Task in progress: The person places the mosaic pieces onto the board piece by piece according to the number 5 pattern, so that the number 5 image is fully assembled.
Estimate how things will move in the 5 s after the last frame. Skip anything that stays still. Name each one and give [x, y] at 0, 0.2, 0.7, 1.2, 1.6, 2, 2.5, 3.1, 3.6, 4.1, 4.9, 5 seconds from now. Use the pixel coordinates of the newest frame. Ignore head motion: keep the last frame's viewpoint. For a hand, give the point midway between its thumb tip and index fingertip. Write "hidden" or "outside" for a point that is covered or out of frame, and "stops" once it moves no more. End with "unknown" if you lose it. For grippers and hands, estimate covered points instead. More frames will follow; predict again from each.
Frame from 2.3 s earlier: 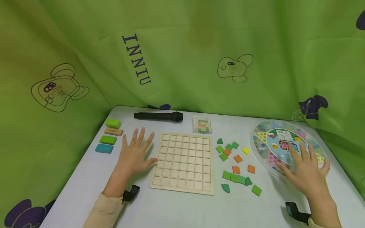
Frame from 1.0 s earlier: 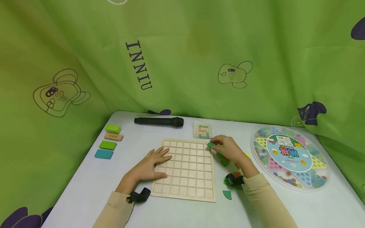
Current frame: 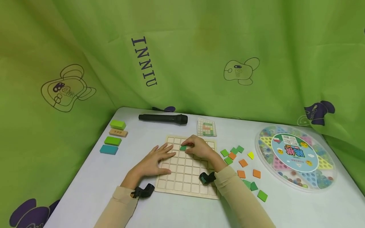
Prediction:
orange square tile: [232, 156] [232, 156] [233, 156] [233, 157] [233, 155] [205, 151] [183, 154] stops
orange square tile: [243, 163] [243, 163] [243, 163] [243, 163] [243, 163] [243, 163] [243, 163] [243, 163] [243, 162] [244, 162] [196, 156] [189, 157]
right hand: [182, 149] [184, 147] [220, 150] [233, 157] [233, 156] [204, 152] [181, 154] [188, 154] [237, 157] [245, 163] [195, 158] [188, 159]

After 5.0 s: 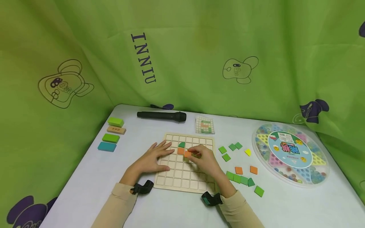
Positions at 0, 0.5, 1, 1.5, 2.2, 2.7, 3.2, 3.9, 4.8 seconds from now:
orange square tile: [188, 155] [180, 157] stops
orange square tile: [239, 170] [239, 170] [239, 170] [239, 170] [239, 169] [231, 164] [198, 158] [187, 158] [187, 158]
right hand: [187, 156] [179, 158] [186, 157] [223, 161] [239, 170] [231, 165] [198, 159] [188, 158] [253, 166]

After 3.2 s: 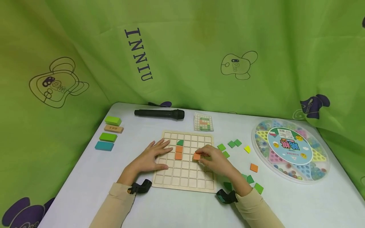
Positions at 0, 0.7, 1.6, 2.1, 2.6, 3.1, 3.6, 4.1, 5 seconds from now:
orange square tile: [197, 156] [186, 157] stops
orange square tile: [254, 168] [254, 168] [254, 167] [251, 165] [216, 155] [195, 157] stops
right hand: [197, 158] [186, 156] [253, 164] [251, 165] [215, 156] [193, 158] [192, 159] [214, 147] [222, 147]

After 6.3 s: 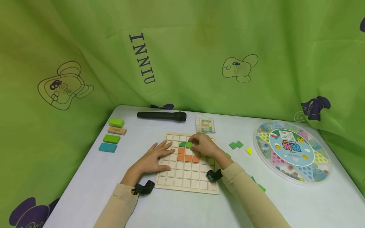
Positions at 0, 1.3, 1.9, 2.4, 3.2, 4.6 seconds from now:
light green square tile: [228, 155] [227, 157] [207, 147] [196, 145] stops
dark green square tile: [233, 146] [233, 146] [233, 146] [233, 146] hidden [225, 141]
right hand: [189, 146] [226, 158] [206, 148] [195, 146] [207, 144] [224, 142]

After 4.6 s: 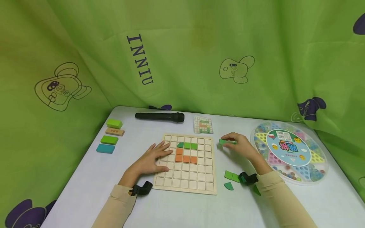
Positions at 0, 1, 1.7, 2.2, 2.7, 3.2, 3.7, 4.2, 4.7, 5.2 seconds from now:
dark green square tile: [222, 142] [201, 146] stops
yellow quarter-circle tile: [247, 150] [247, 150] [246, 150] [245, 150] [243, 150] [234, 151] [204, 158] [200, 160] stops
right hand: [222, 142] [200, 147] [230, 146] [245, 149] [243, 149] [234, 151] [204, 158] [199, 160] [199, 158] [226, 144]

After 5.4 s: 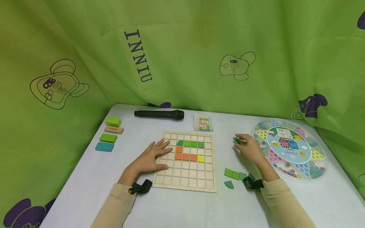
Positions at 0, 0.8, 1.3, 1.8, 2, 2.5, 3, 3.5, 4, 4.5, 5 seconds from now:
dark green square tile: [237, 141] [230, 145] [203, 164] stops
light green square tile: [236, 175] [236, 175] [236, 175] [236, 175] [236, 175] [236, 175] [236, 175] [235, 171] [205, 173] [201, 173] [201, 173]
right hand: [236, 140] [231, 146] [204, 165] [202, 166] [202, 166] [207, 165] [234, 174] [235, 172] [205, 174] [201, 175] [202, 174]

